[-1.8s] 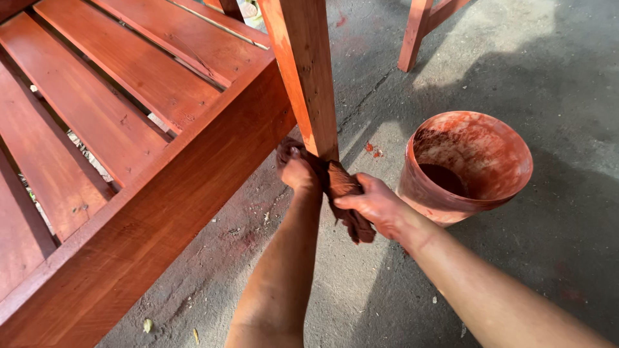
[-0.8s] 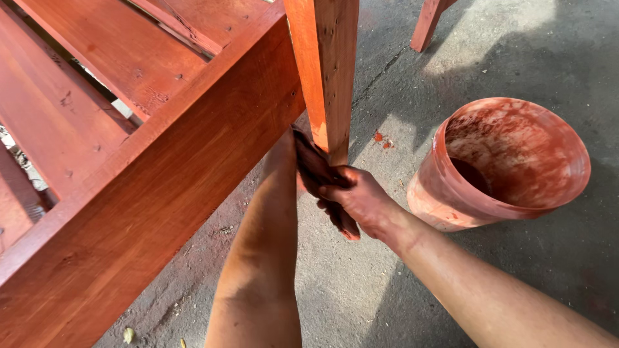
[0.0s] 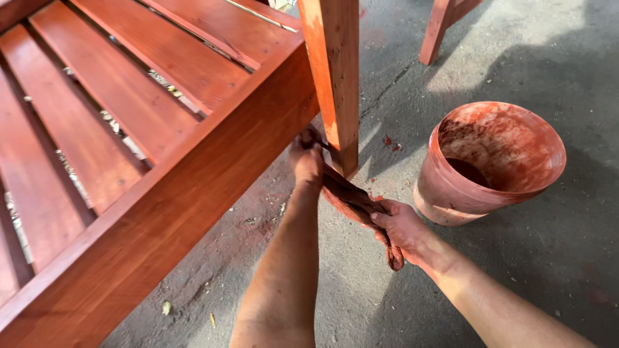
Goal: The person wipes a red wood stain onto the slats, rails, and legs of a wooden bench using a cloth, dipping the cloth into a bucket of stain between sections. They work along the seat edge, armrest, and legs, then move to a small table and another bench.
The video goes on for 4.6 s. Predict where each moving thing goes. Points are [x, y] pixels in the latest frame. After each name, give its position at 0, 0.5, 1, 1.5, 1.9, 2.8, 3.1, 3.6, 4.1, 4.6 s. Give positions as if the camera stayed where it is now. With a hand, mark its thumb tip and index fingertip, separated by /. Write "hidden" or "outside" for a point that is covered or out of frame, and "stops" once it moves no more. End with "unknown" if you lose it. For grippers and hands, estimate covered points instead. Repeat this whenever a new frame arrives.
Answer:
red-stained cloth: [345, 194] [346, 200] [394, 172] [376, 202] [360, 193] [363, 213] [366, 219] [364, 197] [377, 169] [378, 127]
left hand: [317, 142]/[307, 128] [314, 166]/[314, 148] [353, 127]/[317, 117] [346, 175]/[337, 168] [321, 170]/[307, 170] [325, 174]/[317, 173] [333, 176]/[329, 180] [332, 173]/[326, 183] [332, 142]/[333, 156] [333, 92]/[329, 102]
right hand: [370, 213]/[363, 208] [377, 200]/[373, 200] [398, 174]/[389, 170] [384, 200]/[378, 201] [376, 198]/[372, 201] [372, 210]/[367, 209] [378, 217]/[374, 219] [380, 202]/[375, 201] [388, 150]/[387, 151] [401, 98]/[399, 100]

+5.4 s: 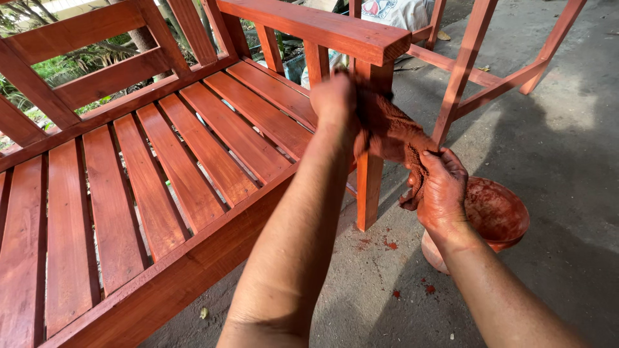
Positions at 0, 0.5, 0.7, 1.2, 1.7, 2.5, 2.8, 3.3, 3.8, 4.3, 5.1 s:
red-stained cloth: [392, 130] [350, 62] [355, 75] [371, 154] [401, 209] [386, 210] [378, 231] [382, 201] [369, 211] [371, 234] [371, 235]
left hand: [347, 73]/[353, 79] [391, 79]/[360, 46] [392, 113]/[359, 64] [385, 178]/[370, 143] [418, 184]/[390, 185] [376, 204]/[378, 205] [375, 225]/[371, 223] [378, 205]/[364, 193] [370, 215]/[354, 206] [364, 237]/[351, 231] [371, 232]/[355, 227]
right hand: [424, 152]/[422, 149] [404, 163]/[405, 161] [394, 178]/[392, 179] [382, 224]/[379, 226] [409, 201]/[388, 208] [401, 187]/[391, 185] [404, 214]/[402, 208] [403, 180]/[397, 178] [387, 195]/[376, 195] [380, 216]/[376, 219] [378, 221]/[377, 217]

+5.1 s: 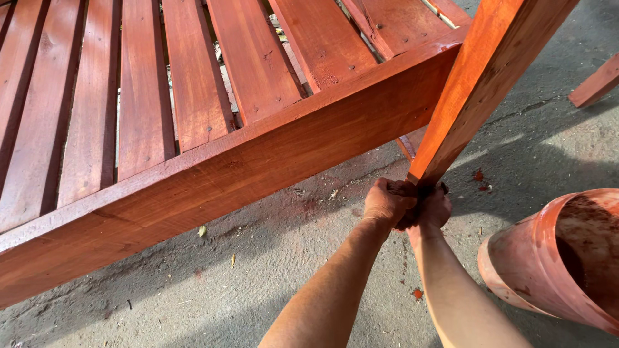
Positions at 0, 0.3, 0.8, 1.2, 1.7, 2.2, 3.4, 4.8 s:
red-stained cloth: [414, 203] [406, 210] [407, 205] [414, 188] [430, 156] [475, 66] [473, 69] [398, 200]
left hand: [415, 202]/[397, 187] [401, 205]/[385, 191] [402, 200]/[385, 187] [410, 193]/[391, 178] [415, 157]/[398, 136] [429, 86]/[420, 70] [421, 107]/[407, 76] [388, 200]/[386, 198]
right hand: [431, 187]/[431, 183] [425, 193]/[429, 187] [420, 191]/[426, 179] [443, 167]/[441, 156] [470, 124]/[473, 123] outside outside [427, 176]/[428, 168]

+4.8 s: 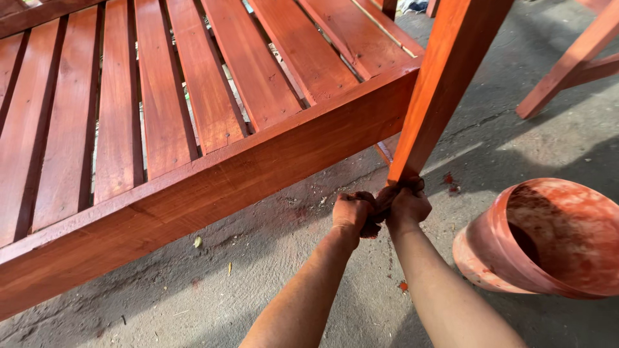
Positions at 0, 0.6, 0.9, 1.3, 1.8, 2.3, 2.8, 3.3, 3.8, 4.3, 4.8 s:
red-stained cloth: [381, 205] [355, 222] [362, 206] [373, 208] [380, 213] [389, 203] [411, 154] [456, 52] [460, 63] [498, 37] [490, 23]
left hand: [372, 205]/[370, 203] [352, 210]/[354, 207] [361, 211]/[349, 200] [376, 212]/[360, 201] [368, 212]/[355, 197] [382, 211]/[366, 198] [395, 183]/[377, 164] [435, 97]/[414, 80] [427, 113]/[409, 94] [446, 100]/[428, 85] [447, 93]/[430, 79]
right hand: [405, 182]/[405, 174] [366, 201]/[359, 197] [367, 194]/[356, 190] [387, 191]/[372, 186] [400, 202]/[392, 195] [416, 182]/[418, 174] [448, 114]/[452, 112] outside outside outside outside

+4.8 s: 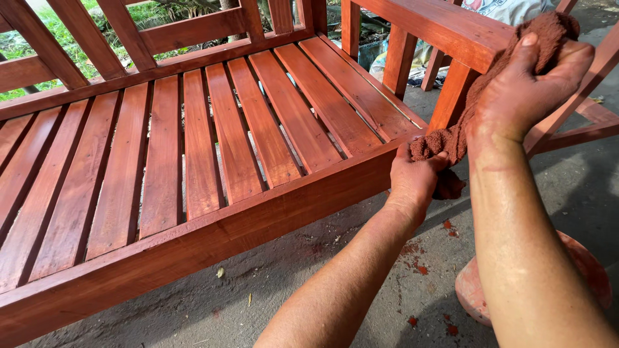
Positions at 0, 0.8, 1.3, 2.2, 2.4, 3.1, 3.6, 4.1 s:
red-stained cloth: [471, 108] [404, 117] [461, 188] [426, 229] [421, 244] [430, 251] [411, 262] [413, 225]
left hand: [444, 153]/[430, 142] [403, 165]/[398, 158] [412, 178]/[418, 183] [439, 205]/[432, 212] [429, 212]/[427, 228] [420, 262]/[419, 260] [354, 280]/[362, 272] [320, 298]/[329, 293]
right hand: [526, 38]/[540, 40] [431, 96]/[443, 99] [512, 166]/[516, 166] [428, 227]/[412, 221] [424, 232]/[406, 224] [469, 254]/[429, 237] [423, 260]/[407, 253] [440, 187]/[415, 184]

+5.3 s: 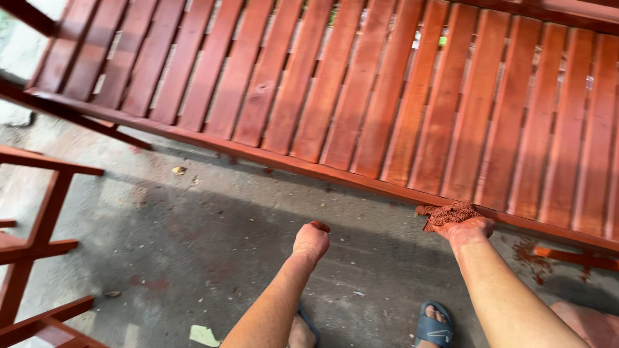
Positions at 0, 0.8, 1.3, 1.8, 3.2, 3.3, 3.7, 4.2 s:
red-stained cloth: [449, 214] [306, 169] [250, 157] [185, 143] [200, 162] [214, 166] [261, 184] [320, 204]
left hand: [320, 236]/[328, 230] [188, 181]/[188, 176] [157, 174]/[158, 166] [118, 175]/[121, 168] [173, 182]/[181, 179] [186, 180]/[195, 177] [233, 191]/[244, 188] [283, 214]/[293, 213]
right hand: [488, 216]/[459, 202] [323, 161]/[313, 159] [262, 147]/[250, 139] [199, 136]/[188, 127] [222, 150]/[210, 138] [237, 156]/[224, 144] [291, 179]/[277, 166] [361, 198]/[349, 184]

